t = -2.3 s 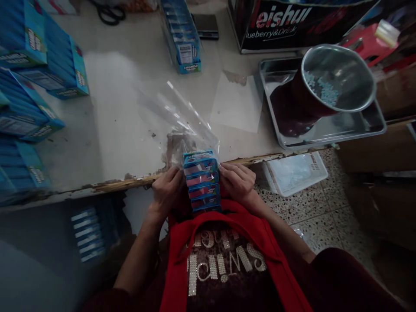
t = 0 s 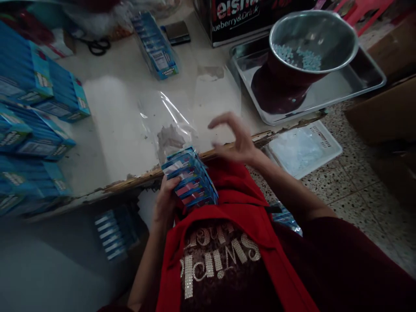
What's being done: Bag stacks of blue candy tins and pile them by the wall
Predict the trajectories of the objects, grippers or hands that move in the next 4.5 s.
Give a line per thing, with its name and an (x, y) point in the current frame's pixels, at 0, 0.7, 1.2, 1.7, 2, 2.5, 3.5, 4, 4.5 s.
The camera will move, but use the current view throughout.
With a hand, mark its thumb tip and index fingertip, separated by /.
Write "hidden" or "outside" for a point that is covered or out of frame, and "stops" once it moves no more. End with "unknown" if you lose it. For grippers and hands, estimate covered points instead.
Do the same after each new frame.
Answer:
stack of blue candy tins: (191, 179) (198, 184) (190, 182) (192, 182) (192, 181) (191, 179) (188, 180) (193, 176) (183, 157)
clear plastic bag: (174, 139) (182, 144) (175, 144) (176, 145) (175, 143) (177, 143) (175, 144) (177, 139) (179, 143)
left hand: (180, 177)/(180, 167) (190, 177)/(191, 169) (162, 191)/(167, 173) (184, 198)/(171, 178) (183, 193)/(169, 189) (177, 185)/(173, 187) (171, 185)/(173, 185) (162, 197)/(160, 187) (166, 181)/(176, 156)
right hand: (210, 139)/(210, 126) (215, 181)/(214, 170) (207, 177)/(200, 163) (210, 187)/(201, 170) (209, 182)/(204, 168) (206, 182)/(202, 169) (203, 190)/(203, 166) (203, 208)/(204, 164) (194, 173)/(197, 153)

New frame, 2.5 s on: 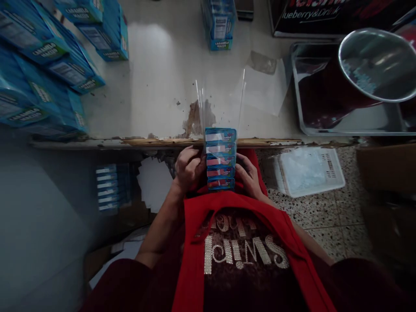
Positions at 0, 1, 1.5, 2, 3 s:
stack of blue candy tins: (220, 159) (220, 157) (220, 157) (226, 132) (225, 113)
clear plastic bag: (220, 117) (221, 117) (219, 114) (228, 117) (225, 102)
left hand: (204, 159)/(201, 160) (203, 156)/(205, 157) (186, 166)/(185, 156) (211, 148)/(218, 129) (222, 149)/(191, 119)
right hand: (236, 165)/(232, 153) (233, 172)/(234, 150) (225, 189)/(232, 149) (233, 152)/(233, 136) (229, 151)/(247, 119)

